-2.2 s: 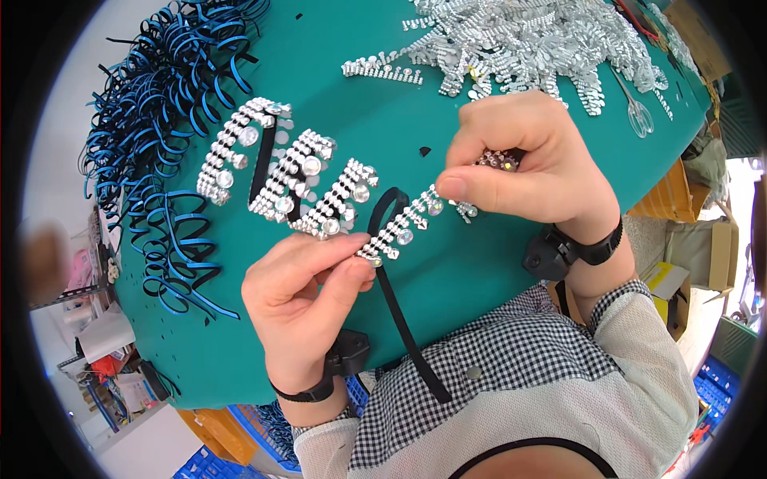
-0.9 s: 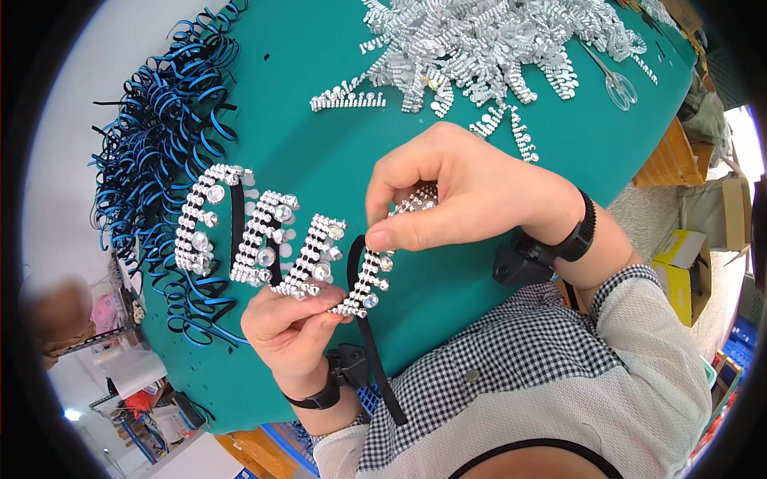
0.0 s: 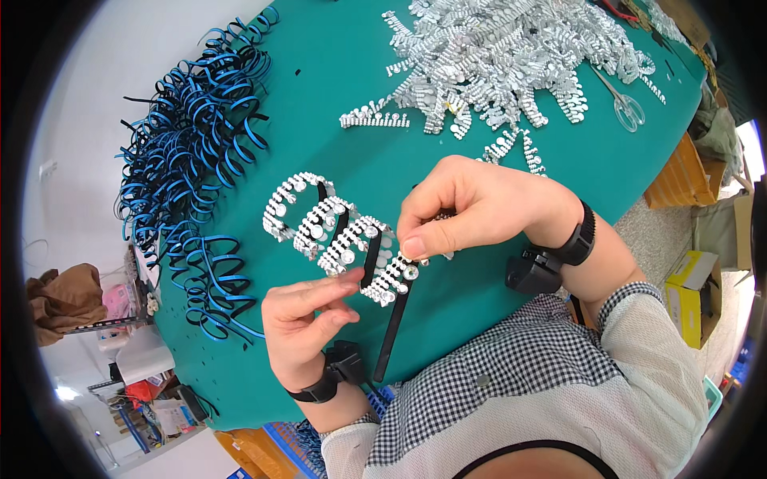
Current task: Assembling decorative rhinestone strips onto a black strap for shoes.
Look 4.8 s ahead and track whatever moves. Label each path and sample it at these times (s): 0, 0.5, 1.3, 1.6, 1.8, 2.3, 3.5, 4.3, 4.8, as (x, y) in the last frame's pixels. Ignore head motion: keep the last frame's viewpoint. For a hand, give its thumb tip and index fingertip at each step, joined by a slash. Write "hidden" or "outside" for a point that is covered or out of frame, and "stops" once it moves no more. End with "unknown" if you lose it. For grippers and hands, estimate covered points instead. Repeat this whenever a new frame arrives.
black spiral strap with rhinestones: (332, 230) (353, 208) (309, 219) (288, 224) (293, 229) (308, 233) (312, 238) (320, 225) (327, 219)
silver rhinestone strip: (437, 222) (422, 243) (440, 222) (414, 274) (424, 261) (455, 197) (461, 217) (427, 253) (427, 250)
left hand: (351, 317)/(347, 284) (396, 280)/(384, 240) (372, 277)/(369, 257) (361, 272)/(352, 254) (368, 282)/(359, 264) (380, 301)/(371, 283) (371, 326)/(366, 307) (387, 318)/(376, 288) (379, 311)/(370, 280)
right hand: (411, 252)/(415, 255) (405, 259)/(413, 250) (425, 244)/(416, 223) (434, 273)/(435, 254) (446, 263)/(445, 249) (426, 225)/(433, 215) (429, 255)/(431, 245) (410, 243)/(392, 247) (413, 235)/(401, 245)

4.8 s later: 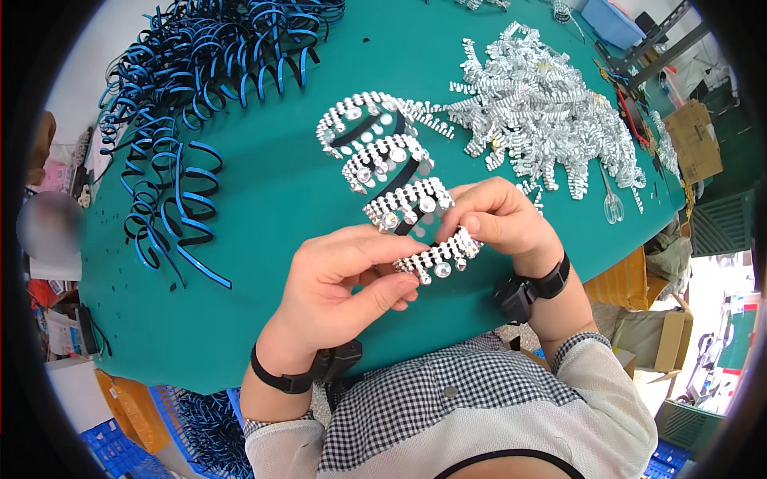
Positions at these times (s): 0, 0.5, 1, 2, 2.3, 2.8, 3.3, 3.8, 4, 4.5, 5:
black spiral strap with rhinestones: (389, 174) (422, 168) (425, 165) (420, 165) (422, 163) (380, 167) (307, 161) (327, 152) (310, 161) (330, 164) (325, 173)
silver rhinestone strip: (467, 243) (474, 245) (485, 240) (481, 225) (485, 226) (454, 249) (474, 238) (529, 208) (520, 265) (528, 195) (523, 191)
left hand: (407, 285)/(418, 249) (392, 269)/(400, 219) (396, 266)/(403, 238) (412, 260)/(409, 230) (409, 267)/(408, 226) (412, 265)/(408, 228) (370, 239)/(365, 216) (382, 251)/(377, 228) (380, 248)/(372, 223) (390, 261)/(383, 233) (391, 272)/(387, 251)
right hand: (465, 224)/(439, 231) (477, 232)/(467, 233) (463, 246)/(463, 243) (462, 234)/(455, 231) (459, 236)/(454, 232) (425, 251)/(428, 242) (472, 247)/(468, 230) (503, 229)/(521, 216) (502, 281)/(523, 265) (507, 210)/(525, 206) (495, 205)/(510, 201)

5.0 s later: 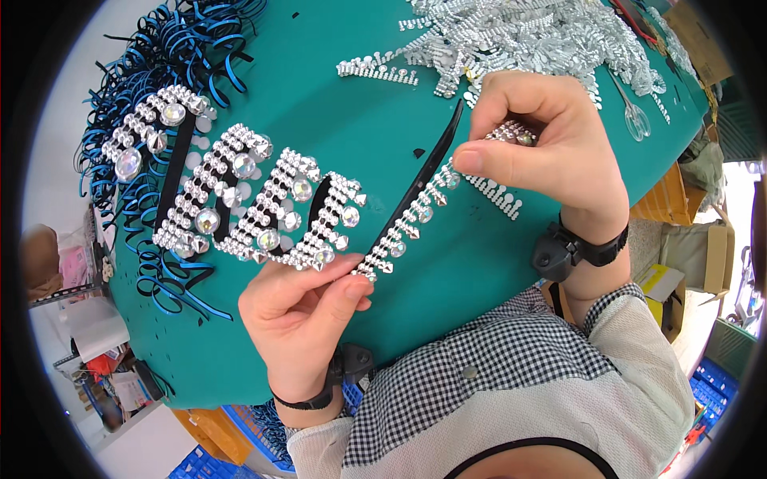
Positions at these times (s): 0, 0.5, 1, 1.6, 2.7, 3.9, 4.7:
black spiral strap with rhinestones: (252, 198) (245, 217) (247, 207) (248, 212) (273, 151) (293, 228) (296, 228)
silver rhinestone strip: (503, 135) (511, 138) (520, 138) (503, 139) (473, 157) (448, 170) (469, 195)
left hand: (360, 277)/(348, 256) (359, 299)/(337, 279) (350, 288)/(337, 264) (357, 291)/(341, 274) (349, 230)/(342, 197) (383, 237)/(371, 200) (391, 230)/(389, 214)
right hand: (466, 165)/(489, 152) (465, 166)/(470, 152) (479, 166)/(481, 152) (457, 166)/(469, 151) (438, 172)/(432, 166) (406, 213)/(392, 185) (439, 218)/(455, 198)

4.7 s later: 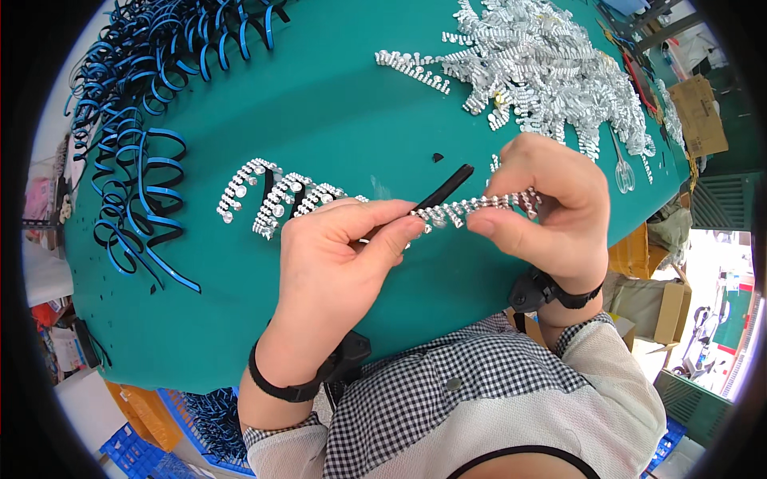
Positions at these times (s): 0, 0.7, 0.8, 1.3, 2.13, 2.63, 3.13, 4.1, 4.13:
black spiral strap with rhinestones: (306, 200) (319, 196) (317, 192) (311, 185) (325, 191) (305, 183) (301, 183) (296, 176) (297, 175)
silver rhinestone strip: (509, 201) (520, 164) (519, 165) (475, 226) (418, 229) (429, 238) (432, 239) (423, 234) (424, 233)
scissors with clear handles: (622, 166) (622, 166) (622, 166) (622, 166) (622, 166) (617, 165) (629, 192) (508, 223) (505, 224)
left hand: (411, 223)/(409, 208) (430, 221)/(425, 213) (433, 216)/(428, 214) (420, 200)/(411, 203) (301, 182)/(324, 187) (358, 199)/(378, 191) (402, 219)/(392, 177) (386, 220)/(380, 197) (383, 220)/(380, 197)
right hand: (476, 217)/(495, 202) (481, 171)/(500, 165) (479, 173)/(498, 167) (444, 253)/(468, 215) (608, 163)/(608, 160) (620, 176)/(625, 164) (630, 208)/(626, 178) (549, 268)/(497, 216) (547, 268)/(494, 217)

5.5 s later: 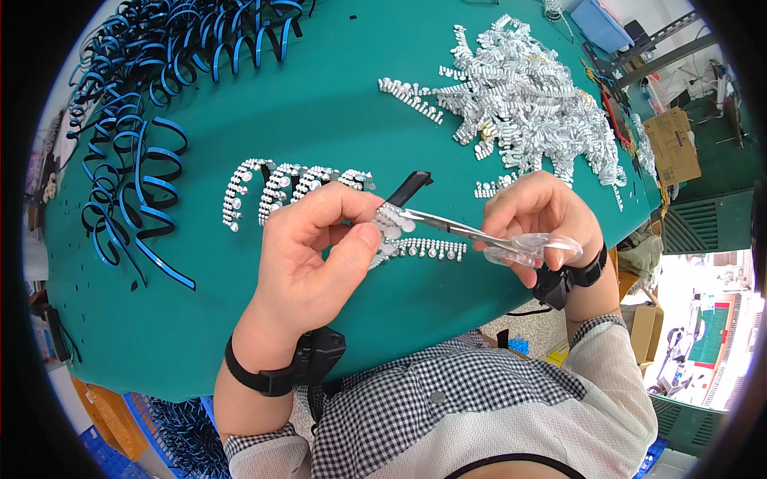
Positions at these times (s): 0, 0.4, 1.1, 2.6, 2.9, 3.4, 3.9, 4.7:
black spiral strap with rhinestones: (306, 183) (304, 186) (303, 185) (303, 175) (292, 168) (277, 169) (296, 172) (379, 132)
silver rhinestone strip: (417, 249) (421, 249) (418, 252) (405, 254) (398, 253) stops
scissors with clear handles: (491, 239) (482, 241) (489, 243) (504, 213) (484, 207) (448, 207) (485, 231) (485, 231)
left hand: (368, 229)/(380, 227) (375, 237)/(380, 230) (374, 243)/(378, 237) (371, 238)/(375, 225) (340, 202)/(356, 199) (343, 187)/(351, 179) (380, 219)/(384, 163) (274, 199)/(265, 157)
right hand: (558, 265)/(486, 234) (541, 264)/(477, 233) (542, 266)/(478, 236) (568, 277)/(487, 218) (503, 236)/(479, 198) (474, 229)/(459, 198) (441, 222)/(425, 192) (537, 129)/(525, 146)

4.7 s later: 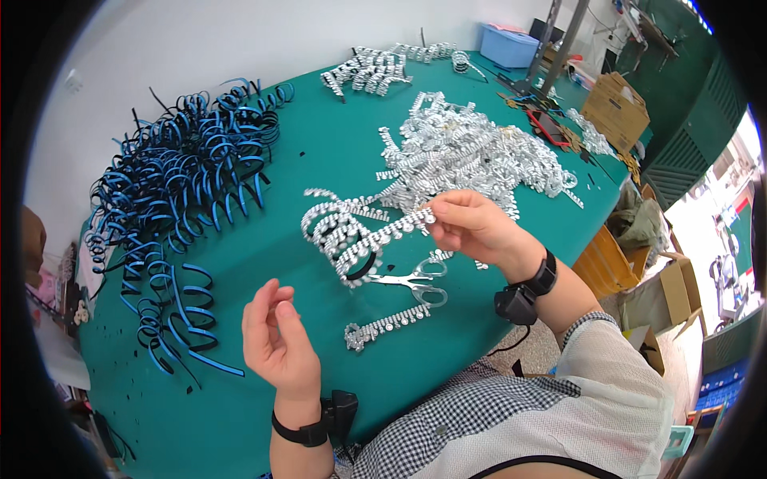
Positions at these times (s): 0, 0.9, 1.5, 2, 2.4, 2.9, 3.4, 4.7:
black spiral strap with rhinestones: (354, 239) (388, 62) stops
silver rhinestone strip: (383, 326) (383, 326) (383, 326) (369, 328) (363, 313) stops
scissors with clear handles: (413, 281) (413, 281) (413, 281) (419, 264) (423, 256) (537, 209) hidden (546, 215)
blue and black spiral strap: (197, 315) (197, 315) (197, 315) (197, 315) (197, 315) (197, 315) (197, 315) (246, 297)
left hand: (283, 307)/(271, 284) (297, 297)/(290, 276) (328, 309)/(324, 299) (320, 292)/(315, 291) (296, 284)/(292, 278) (311, 290)/(308, 285) (273, 281)/(269, 280) (236, 321)/(207, 303)
right hand: (436, 202)/(433, 218) (388, 49)/(391, 71) (420, 322)/(411, 306) (433, 280)/(432, 267) (435, 276)/(440, 268) (534, 223)/(537, 226) (525, 209)/(528, 205) (368, 266)/(359, 257)

